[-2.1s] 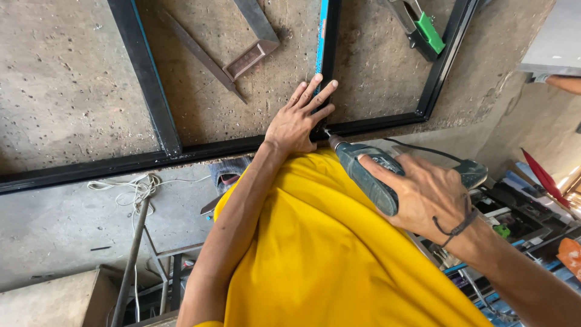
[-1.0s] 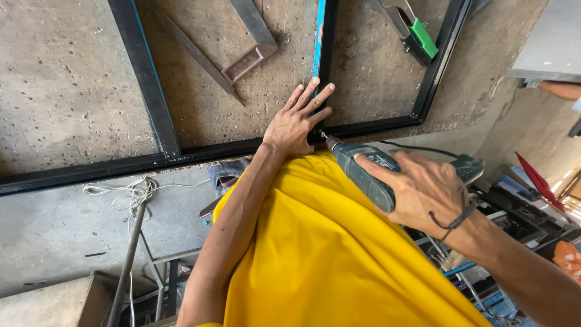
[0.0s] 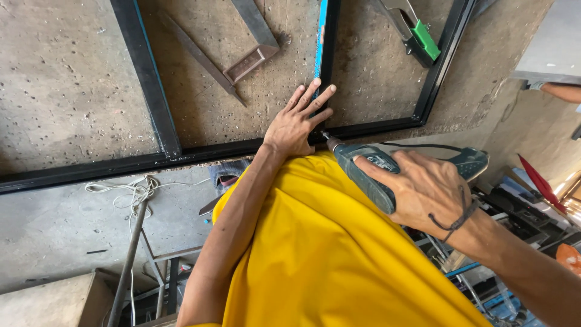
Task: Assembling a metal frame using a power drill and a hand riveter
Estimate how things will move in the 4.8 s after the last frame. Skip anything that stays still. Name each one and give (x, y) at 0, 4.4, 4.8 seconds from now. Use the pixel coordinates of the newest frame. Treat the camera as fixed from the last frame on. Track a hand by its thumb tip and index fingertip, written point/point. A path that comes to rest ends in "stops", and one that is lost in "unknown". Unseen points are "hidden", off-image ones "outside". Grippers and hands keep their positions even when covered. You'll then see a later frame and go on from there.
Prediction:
teal power drill: (366, 172) hidden (481, 67)
hand riveter with green and black handles: (413, 35) (313, 25) (305, 141)
left hand: (312, 146)/(332, 111) (262, 85)/(256, 46) (223, 154)/(199, 120)
right hand: (377, 208)/(356, 159) (257, 99)/(247, 112) (315, 135)/(276, 131)

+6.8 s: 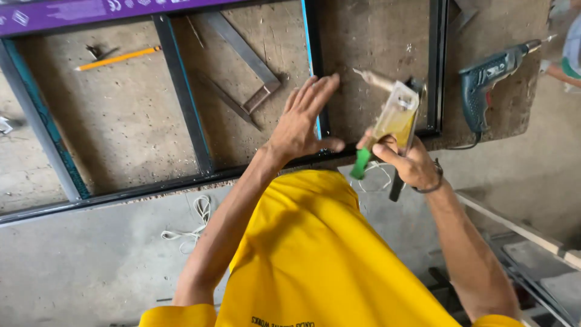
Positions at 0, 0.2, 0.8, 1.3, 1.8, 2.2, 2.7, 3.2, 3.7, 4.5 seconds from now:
hand riveter with green and black handles: (392, 123) (381, 159) (365, 172) (364, 152) (361, 151) (362, 147) (369, 149) (368, 157) (367, 158) (358, 162)
small silver blind rivet: (357, 71) (344, 125) hidden hidden hidden hidden hidden hidden hidden hidden
left hand: (344, 153)/(338, 80) (318, 170)/(339, 124) (317, 165)/(337, 128) stops
right hand: (369, 148)/(365, 132) (365, 173)/(376, 181) (351, 181)/(368, 189) (375, 171)/(374, 152) (370, 159)/(382, 151) (397, 152)/(396, 147) (376, 170)/(381, 154) (379, 157)/(380, 153) (376, 168)/(382, 152) (359, 174)/(375, 171)

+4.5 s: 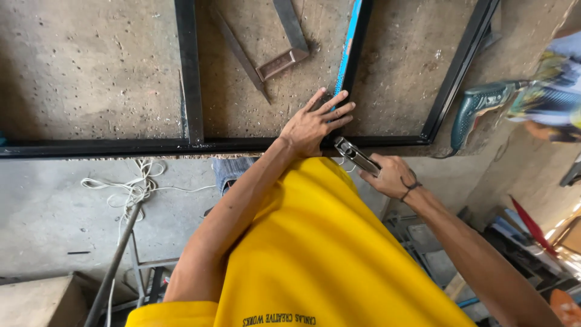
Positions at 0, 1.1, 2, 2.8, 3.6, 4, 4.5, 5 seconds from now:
teal power drill: (478, 102) (478, 102) (478, 102) (481, 99) (505, 75) (482, 7) (478, 2) (477, 1)
hand riveter with green and black handles: (358, 158) (356, 156) (402, 64) (393, 56) stops
left hand: (322, 150)/(352, 119) (323, 155)/(355, 118) (380, 2)/outside (384, 4)/outside (376, 2)/outside outside outside outside
right hand: (358, 171)/(373, 170) (356, 173)/(369, 161) (389, 88)/(395, 77) (455, 96)/(516, 88) (523, 95)/(538, 56) (503, 14)/outside (497, 6)/outside (492, 10)/outside

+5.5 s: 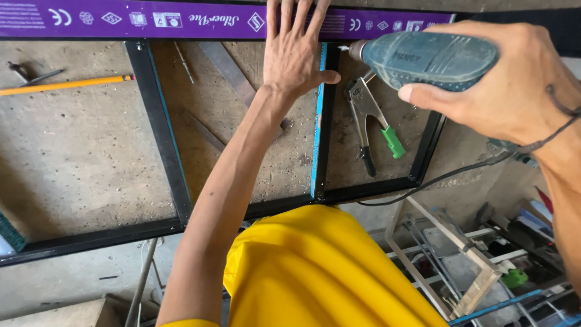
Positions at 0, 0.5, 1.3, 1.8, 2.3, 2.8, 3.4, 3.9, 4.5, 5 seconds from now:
teal power drill: (428, 62) (426, 50) (407, 72) (397, 89) (397, 90) (400, 92) (401, 91) (396, 89) (503, 119) (500, 158)
right hand: (411, 89)/(429, 36) (410, 70)/(425, 28) (401, 99)/(408, 42) (401, 117)/(401, 52) (400, 116)/(401, 53) (402, 119)/(403, 56) (404, 114)/(398, 56) (401, 115)/(392, 58) (492, 162)/(521, 72) (457, 168)/(513, 148)

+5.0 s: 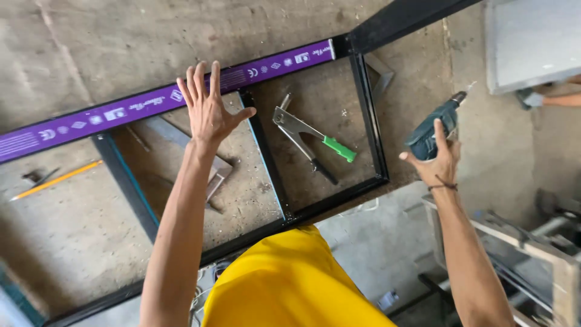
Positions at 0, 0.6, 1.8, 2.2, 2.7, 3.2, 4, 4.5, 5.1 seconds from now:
teal power drill: (432, 132) (416, 130) (419, 122) stops
hand riveter with green and black handles: (304, 136) (304, 136) (304, 185) (300, 198) (302, 206) (286, 197) (293, 116) (279, 107) (280, 99)
small silver blind rivet: hidden hidden hidden (277, 179) (279, 192) hidden hidden hidden hidden
left hand: (258, 109)/(216, 61) outside (165, 120)/(161, 107) (256, 174)/(255, 162) (266, 190)/(261, 175) (289, 210)/(239, 149) (265, 110)/(221, 63) stops
right hand: (402, 155)/(438, 119) (412, 119)/(425, 139) (326, 180)/(290, 175) (313, 201)/(274, 202) (312, 209)/(280, 215) (279, 217)/(284, 227) (289, 130)/(307, 131) (279, 123)/(299, 120) (291, 107)/(302, 100)

